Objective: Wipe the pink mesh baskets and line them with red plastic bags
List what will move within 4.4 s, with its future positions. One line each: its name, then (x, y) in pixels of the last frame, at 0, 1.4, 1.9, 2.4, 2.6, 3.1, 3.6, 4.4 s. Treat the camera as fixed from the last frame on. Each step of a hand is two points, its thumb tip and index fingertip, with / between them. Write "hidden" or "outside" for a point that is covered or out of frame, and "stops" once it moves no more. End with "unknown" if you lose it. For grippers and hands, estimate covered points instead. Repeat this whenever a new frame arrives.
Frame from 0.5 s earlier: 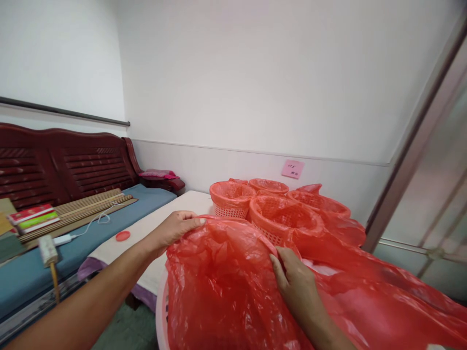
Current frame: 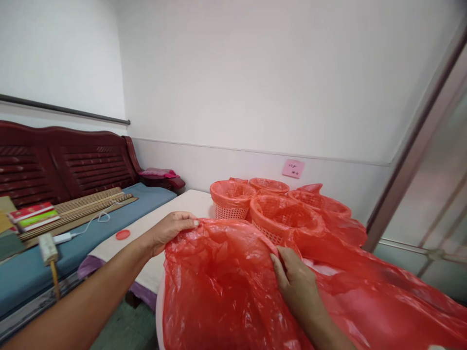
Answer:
pink mesh basket: (226, 297) (231, 293) (234, 289) (238, 282) (238, 279) (239, 270) (238, 259) (237, 256)
red plastic bag: (225, 287) (228, 286) (232, 279) (238, 274) (239, 271) (239, 262) (239, 253) (237, 250)
left hand: (201, 222)/(196, 228) (196, 235)/(195, 241) (185, 238)/(186, 241) (193, 248)/(192, 253) (179, 241)/(183, 254) (185, 256)/(181, 256) (179, 250)/(181, 257) (192, 253)/(191, 256)
right hand: (273, 255)/(272, 258) (274, 247)/(274, 251) (278, 244)/(279, 251) (279, 242)/(282, 251) (279, 241)/(282, 251) (279, 241)/(288, 255) (278, 241)/(283, 254) (276, 239)/(281, 251)

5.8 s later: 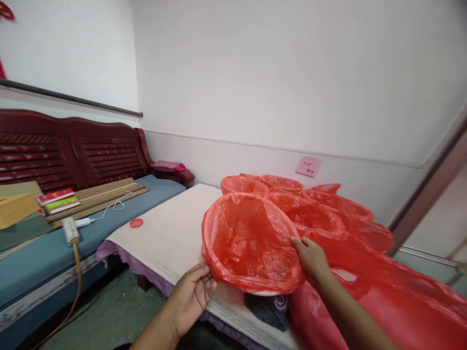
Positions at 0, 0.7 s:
left hand: (212, 268)/(210, 262) (207, 236)/(207, 239)

